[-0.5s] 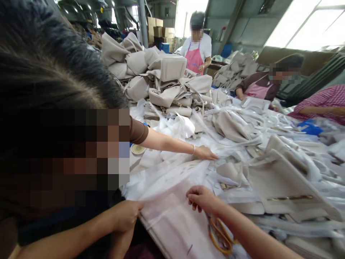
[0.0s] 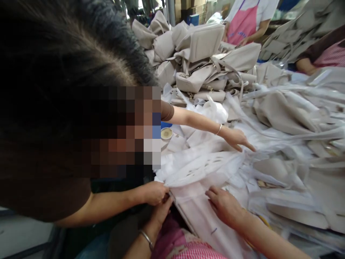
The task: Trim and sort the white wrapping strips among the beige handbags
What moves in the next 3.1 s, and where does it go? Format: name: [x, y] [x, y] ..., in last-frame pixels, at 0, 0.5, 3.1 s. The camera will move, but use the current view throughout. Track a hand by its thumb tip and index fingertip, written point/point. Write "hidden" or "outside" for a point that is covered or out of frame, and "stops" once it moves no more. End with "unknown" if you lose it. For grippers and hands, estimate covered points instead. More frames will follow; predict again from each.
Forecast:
bunch of white wrapping strips: hidden [200, 172] [209, 162]
right hand: [211, 199]/[205, 197] [188, 200]/[188, 201] [183, 183]/[180, 181]

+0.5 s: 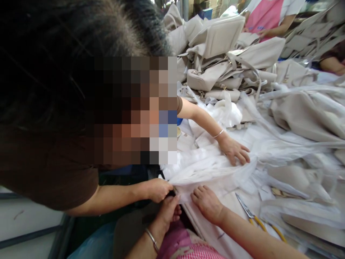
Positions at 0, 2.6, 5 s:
bunch of white wrapping strips: [209, 173] [220, 164] [275, 152]
right hand: [194, 201]/[194, 201] [190, 183]/[188, 180] unknown

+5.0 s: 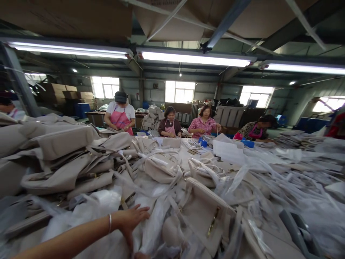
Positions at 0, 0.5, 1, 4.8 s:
bunch of white wrapping strips: [154, 230] [154, 230] outside outside
left hand: [134, 248]/[150, 220] [157, 212]/[158, 213] outside unknown

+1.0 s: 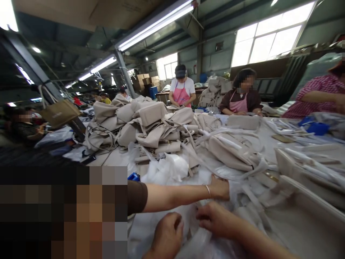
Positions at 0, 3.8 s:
bunch of white wrapping strips: [193, 229] outside
left hand: [181, 225]/[183, 225] outside
right hand: [204, 221]/[203, 226] outside

